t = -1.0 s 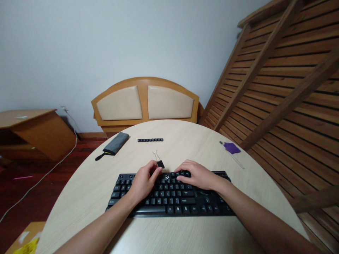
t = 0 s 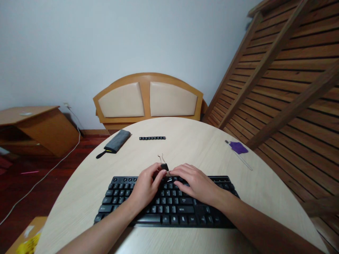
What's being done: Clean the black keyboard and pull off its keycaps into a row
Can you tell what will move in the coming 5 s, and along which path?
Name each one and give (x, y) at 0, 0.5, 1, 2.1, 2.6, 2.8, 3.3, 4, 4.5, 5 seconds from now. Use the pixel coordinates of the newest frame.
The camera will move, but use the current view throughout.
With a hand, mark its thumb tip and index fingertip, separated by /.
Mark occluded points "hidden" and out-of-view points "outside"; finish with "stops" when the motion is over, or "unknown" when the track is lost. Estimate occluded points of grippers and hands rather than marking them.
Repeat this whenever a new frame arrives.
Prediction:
black keycap: hidden hidden hidden hidden hidden (172, 180) (172, 180) (178, 163) (171, 134) (171, 138)
right hand: (176, 183)/(169, 176) (175, 181)/(169, 177) (172, 181)/(168, 174) (172, 182)/(171, 170) (173, 185)/(171, 171) (172, 184)/(172, 179) (172, 184)/(171, 182) (177, 166)/(174, 160) (171, 135)/(168, 133) (172, 139)/(170, 136)

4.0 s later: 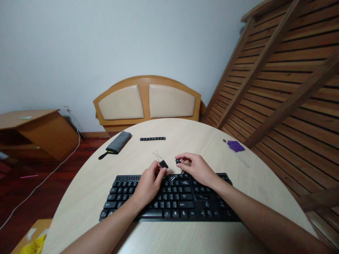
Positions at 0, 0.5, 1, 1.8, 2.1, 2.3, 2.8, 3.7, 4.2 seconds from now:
black keycap: (178, 162) (170, 135) (171, 138) (168, 138) stops
right hand: (178, 165)/(175, 159) (171, 136)/(168, 134) (172, 139)/(170, 137) (168, 140)/(167, 138) stops

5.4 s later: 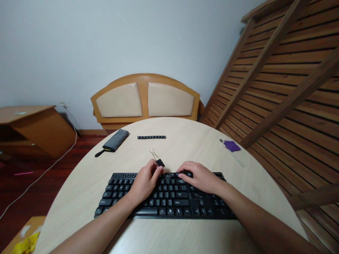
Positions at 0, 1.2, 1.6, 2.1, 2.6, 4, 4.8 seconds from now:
black binder clip: (160, 163) (160, 163) (161, 164) (162, 165) (166, 171) (159, 162) (157, 161)
left hand: (162, 167)/(160, 171) (162, 166)/(162, 171) (163, 167)/(163, 173) (163, 168)/(163, 174) (166, 174)/(167, 176) (162, 166)/(161, 170) (160, 164)/(159, 169)
right hand: (179, 175)/(177, 175) (174, 178)/(172, 177) (174, 178)/(172, 177) (174, 177)/(171, 177) (174, 178)/(171, 177) (168, 176)/(167, 174) (166, 177)/(163, 170)

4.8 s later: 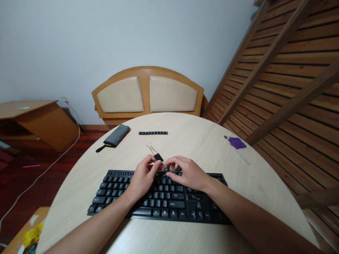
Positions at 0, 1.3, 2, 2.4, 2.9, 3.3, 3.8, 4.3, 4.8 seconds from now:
black binder clip: (158, 157) (160, 160) (161, 160) (161, 159) (161, 160) (161, 160) (161, 160) (164, 163) (164, 162)
black keycap: (166, 169) (170, 127) (170, 132) stops
left hand: (162, 161)/(160, 166) (163, 162)/(162, 168) (163, 162)/(161, 168) (163, 162)/(161, 168) (163, 163)/(161, 168) (163, 163)/(161, 168) (164, 163)/(162, 168) (166, 167)/(166, 171) (166, 166)/(167, 171)
right hand: (168, 175)/(165, 167) (171, 130)/(170, 127) (171, 134)/(170, 131) (170, 134)/(169, 132) (169, 135)/(169, 130) (174, 128)/(174, 128) (179, 171)/(175, 166) (176, 180)/(170, 174) (175, 180)/(169, 174)

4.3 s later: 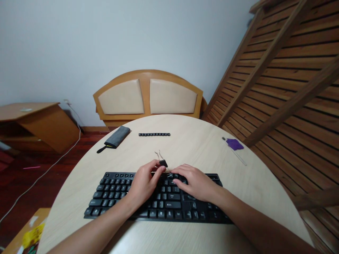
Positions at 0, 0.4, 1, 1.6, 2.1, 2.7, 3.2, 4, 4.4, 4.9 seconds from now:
black binder clip: (163, 163) (163, 162) (168, 170) (164, 164) (166, 166) stops
black keycap: hidden hidden hidden hidden hidden hidden (172, 181) (173, 123) (175, 131) (173, 133)
left hand: (165, 167)/(165, 171) (165, 166)/(166, 171) (169, 172)/(168, 176) (166, 166)/(163, 172) (168, 170)/(166, 174) stops
right hand: (174, 180)/(169, 174) (174, 180)/(168, 174) (174, 180)/(169, 175) (173, 181)/(169, 175) (176, 181)/(171, 176) (175, 184)/(172, 175) (173, 187)/(172, 180) (173, 126)/(172, 124) (175, 134)/(174, 131) (173, 135)/(172, 133)

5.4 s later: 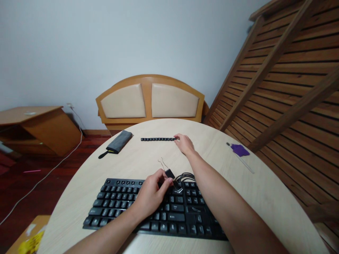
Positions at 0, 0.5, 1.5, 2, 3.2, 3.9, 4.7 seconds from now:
black keyboard: (163, 207) (163, 207) (161, 208) (157, 211) stops
black binder clip: (169, 174) (169, 174) (168, 174) (169, 176) (173, 182) (171, 175) (172, 176)
right hand: (176, 141)/(174, 137) (178, 137)/(180, 129) (180, 193)/(179, 184) (178, 195)/(176, 185) (178, 195)/(176, 185) (176, 192)/(175, 185) (177, 188)/(174, 186)

